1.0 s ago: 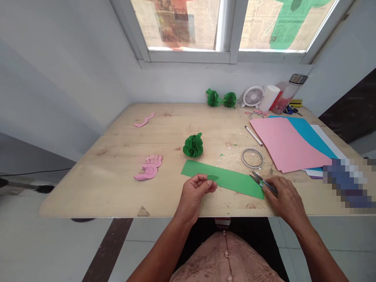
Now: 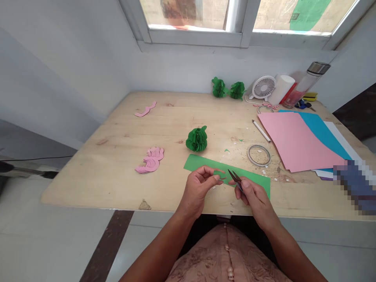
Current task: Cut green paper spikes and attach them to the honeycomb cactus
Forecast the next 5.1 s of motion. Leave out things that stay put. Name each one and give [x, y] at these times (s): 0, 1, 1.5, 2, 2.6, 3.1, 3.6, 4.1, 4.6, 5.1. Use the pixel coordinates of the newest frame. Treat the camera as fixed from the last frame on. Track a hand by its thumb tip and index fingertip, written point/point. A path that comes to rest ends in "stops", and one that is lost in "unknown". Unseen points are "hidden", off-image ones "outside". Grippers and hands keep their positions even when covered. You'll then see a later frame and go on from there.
blue-handled thread snips: [240, 185] [229, 187] [230, 190] [229, 191] [226, 192] [225, 194] stops
right hand: [241, 181]/[232, 192] [231, 183]/[225, 190] [231, 184]/[225, 188] [229, 186]/[223, 190] [225, 187]/[221, 194] [224, 189]/[219, 195] [223, 190]/[216, 185] [223, 189]/[218, 189] [222, 189]/[220, 194] [223, 189]/[220, 194]

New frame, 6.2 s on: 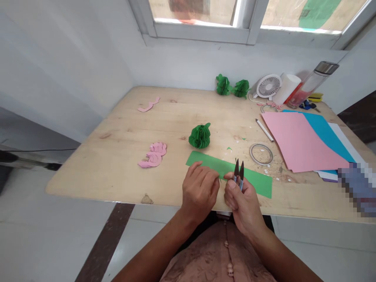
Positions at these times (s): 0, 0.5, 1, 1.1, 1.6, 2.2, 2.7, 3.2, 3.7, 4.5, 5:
blue-handled thread snips: [238, 180] [237, 178] [234, 175] [233, 175] [234, 177] [228, 186] [229, 186] [229, 186] [229, 187] stops
small green paper piece: [222, 179] [220, 177] [217, 182] [218, 182] [218, 171] [220, 168] [221, 169] [222, 169] [221, 170] [220, 171] [217, 171]
left hand: [214, 178]/[220, 180] [212, 178]/[219, 175] [219, 176]/[217, 183] [220, 179]/[217, 185] [217, 170]/[213, 170] [220, 169]/[216, 169] [222, 169]/[219, 172] [222, 169]/[219, 172] [222, 171]/[218, 172] [220, 173]/[216, 172] [219, 171]/[213, 170]
right hand: [228, 180]/[226, 179] [223, 178]/[226, 181] [221, 184]/[224, 187] [222, 184]/[225, 187] [234, 170]/[223, 178] [226, 178]/[220, 186] [226, 178]/[221, 188] [226, 178]/[222, 188] [226, 180]/[221, 190] [225, 181]/[221, 192] [224, 183]/[220, 193]

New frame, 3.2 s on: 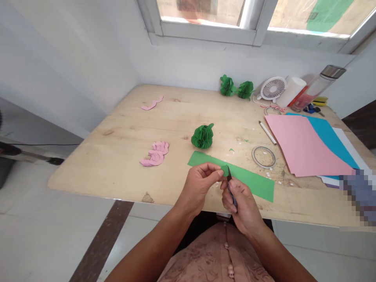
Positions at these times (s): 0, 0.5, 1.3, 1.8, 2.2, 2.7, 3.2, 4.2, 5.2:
blue-handled thread snips: [231, 188] [231, 190] [231, 191] [230, 191] [229, 193] [229, 191] [229, 191] [239, 181] [232, 193]
small green paper piece: [225, 171] [225, 172] [223, 173] [220, 173] [218, 171] [222, 174] [222, 174] [225, 180] [222, 175]
left hand: [226, 171]/[222, 174] [226, 173]/[221, 174] [223, 175]/[219, 174] [222, 173]/[216, 172] [219, 170]/[213, 170] [223, 176]/[217, 175] [223, 176]/[218, 175] [227, 182]/[228, 176] [224, 175]/[219, 176]
right hand: [229, 181]/[224, 190] [229, 182]/[223, 192] [228, 183]/[223, 195] [227, 185]/[222, 195] [227, 186]/[220, 196] [228, 184]/[221, 195] [228, 184]/[221, 194] [229, 179]/[229, 183] [232, 184]/[223, 192]

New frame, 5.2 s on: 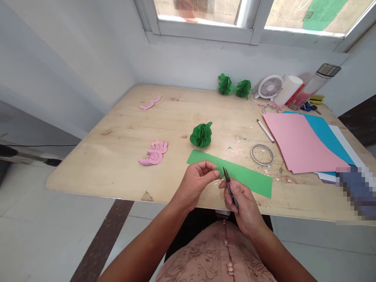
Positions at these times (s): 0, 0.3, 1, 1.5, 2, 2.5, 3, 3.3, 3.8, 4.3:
blue-handled thread snips: [230, 190] [229, 190] [229, 190] [229, 189] [229, 188] [228, 189] [228, 189] [228, 189] [230, 189] [237, 185]
right hand: [230, 181]/[221, 189] [229, 182]/[221, 191] [229, 182]/[221, 191] [230, 181]/[222, 190] [229, 180]/[222, 191] [229, 181]/[221, 191] [228, 181]/[221, 192] [228, 182]/[220, 193] [230, 181]/[221, 190] [236, 176]/[227, 181]

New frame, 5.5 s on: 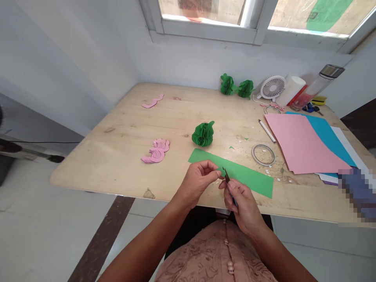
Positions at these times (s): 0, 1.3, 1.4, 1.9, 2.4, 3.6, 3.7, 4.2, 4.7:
blue-handled thread snips: [230, 189] [230, 189] [232, 186] [238, 177] [234, 179] [227, 183] stops
small green paper piece: [223, 172] [221, 172] [222, 172] [223, 174] [222, 180] [194, 143] [195, 142] [197, 136] [198, 134]
left hand: [224, 173]/[218, 174] [224, 173]/[218, 175] [222, 171]/[218, 173] [221, 172]/[222, 176] [218, 179]/[228, 178] [194, 145]/[193, 146] [194, 142]/[194, 145] [193, 138]/[194, 141] [196, 136]/[195, 139]
right hand: [229, 182]/[221, 190] [229, 182]/[222, 190] [232, 179]/[223, 186] [227, 176]/[230, 179] [225, 180]/[230, 186] [218, 184]/[217, 188] stops

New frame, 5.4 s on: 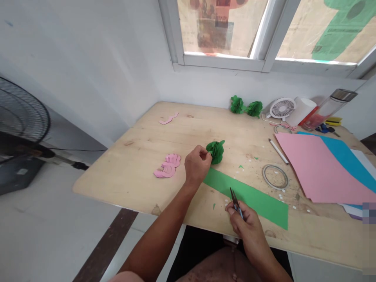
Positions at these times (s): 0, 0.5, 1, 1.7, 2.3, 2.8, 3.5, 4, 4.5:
blue-handled thread snips: [237, 206] [237, 207] [247, 181] [233, 151] [231, 153] [229, 154] stops
small green paper piece: [211, 154] [213, 155] [209, 156] [206, 154] [207, 154] [205, 154] [204, 153] [205, 154] [202, 154]
left hand: [208, 155]/[207, 158] [209, 155]/[208, 158] [207, 158]/[206, 162] [204, 157]/[203, 160] [206, 157]/[204, 160] [203, 156]/[203, 158] [203, 155]/[203, 157] [203, 157]/[203, 159] [203, 160]/[201, 154]
right hand: [227, 208]/[226, 212] [228, 207]/[226, 212] [236, 181]/[235, 182] [223, 152]/[224, 150] [221, 153]/[222, 152] stops

